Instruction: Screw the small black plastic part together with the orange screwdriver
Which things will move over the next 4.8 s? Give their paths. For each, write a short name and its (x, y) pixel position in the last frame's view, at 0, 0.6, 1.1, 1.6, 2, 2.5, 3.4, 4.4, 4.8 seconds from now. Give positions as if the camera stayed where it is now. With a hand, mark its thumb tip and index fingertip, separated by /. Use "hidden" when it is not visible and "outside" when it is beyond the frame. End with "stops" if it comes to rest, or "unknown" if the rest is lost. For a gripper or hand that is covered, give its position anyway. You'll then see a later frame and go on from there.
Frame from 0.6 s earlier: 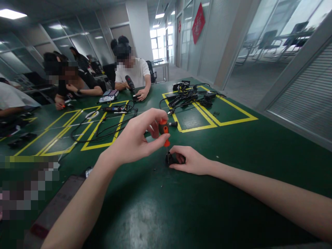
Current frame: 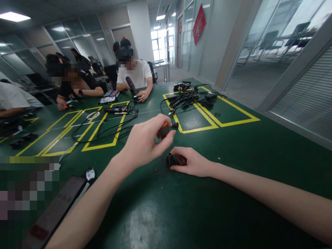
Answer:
orange and black screwdriver: (165, 131) (166, 138) (163, 136) (161, 137) (165, 135) (164, 136) stops
left hand: (172, 133)/(171, 129) (171, 138)/(173, 134) (167, 139)/(167, 137) (173, 135)/(155, 137) (172, 133)/(176, 131) (172, 136)/(174, 129) (167, 133)/(165, 136) (163, 133)/(166, 134) (172, 132)/(162, 138)

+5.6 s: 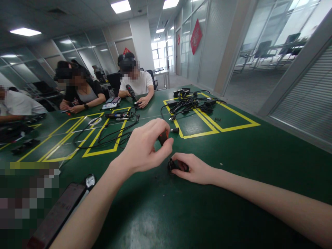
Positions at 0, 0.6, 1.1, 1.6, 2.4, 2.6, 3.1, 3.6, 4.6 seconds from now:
orange and black screwdriver: (163, 140) (164, 141) (165, 144) (166, 146) (166, 147) (167, 147) (164, 149) (164, 146) (165, 146)
left hand: (171, 138)/(167, 140) (170, 143)/(169, 138) (172, 147)/(169, 139) (174, 148)/(169, 142) (170, 148)/(169, 146) (173, 147)/(168, 149) (177, 136)/(175, 145) (173, 135)/(176, 134) (173, 133)/(175, 128)

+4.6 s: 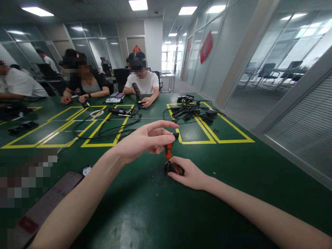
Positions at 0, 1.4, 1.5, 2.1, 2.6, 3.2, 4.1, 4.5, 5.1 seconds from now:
left hand: (178, 138)/(178, 133) (175, 131)/(178, 140) (176, 133)/(176, 138) (177, 131)/(178, 132) (178, 134)/(177, 133) (177, 134)/(177, 133) (170, 149)/(174, 137) stops

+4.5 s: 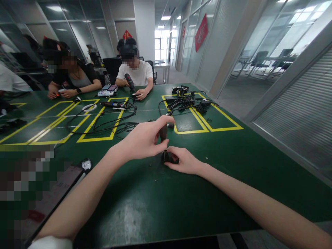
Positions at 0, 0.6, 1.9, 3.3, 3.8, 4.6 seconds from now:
orange and black screwdriver: (163, 133) (165, 133) (160, 131) (178, 137) (179, 139) (180, 149)
small black plastic part: (169, 158) (168, 155) (168, 149) (158, 155) stops
left hand: (166, 142)/(173, 127) (166, 141)/(176, 121) (154, 127)/(166, 123) (156, 164)/(161, 157) (155, 178)/(152, 169) (157, 182)/(157, 175)
right hand: (166, 164)/(165, 157) (164, 160)/(163, 153) (157, 144)/(165, 149) (163, 149)/(167, 151) (168, 150)/(164, 153) (163, 154)/(168, 158)

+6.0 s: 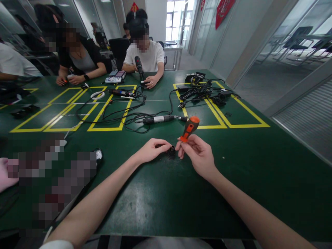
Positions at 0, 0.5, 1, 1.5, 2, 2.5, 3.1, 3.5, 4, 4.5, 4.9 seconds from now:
orange and black screwdriver: (189, 129) (186, 132) (190, 132) (191, 130) (187, 128) (183, 132) (190, 130) (184, 130) (187, 134) (195, 135) (188, 131)
left hand: (171, 147)/(172, 151) (172, 148)/(172, 151) (173, 148)/(173, 151) (172, 147)/(173, 149) (161, 161)/(162, 159) (162, 164)/(162, 161) (168, 166)/(167, 165) (168, 149)/(166, 148) (172, 153)/(173, 150) (172, 158)/(173, 150) (172, 159)/(173, 150)
right hand: (181, 143)/(178, 143) (176, 146)/(177, 147) (177, 145)/(179, 148) (177, 145)/(179, 146) (179, 144)/(173, 145) (179, 145)/(173, 149) (178, 143)/(179, 145) (178, 144)/(176, 146) (175, 147)/(177, 147) (176, 147)/(180, 148) (179, 144)/(176, 144)

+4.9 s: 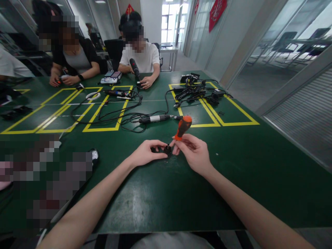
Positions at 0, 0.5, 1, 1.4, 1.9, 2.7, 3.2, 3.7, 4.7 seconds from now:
orange and black screwdriver: (183, 129) (182, 128) (183, 130) (186, 134) (186, 125) (190, 133) (185, 126) (186, 130) (185, 127)

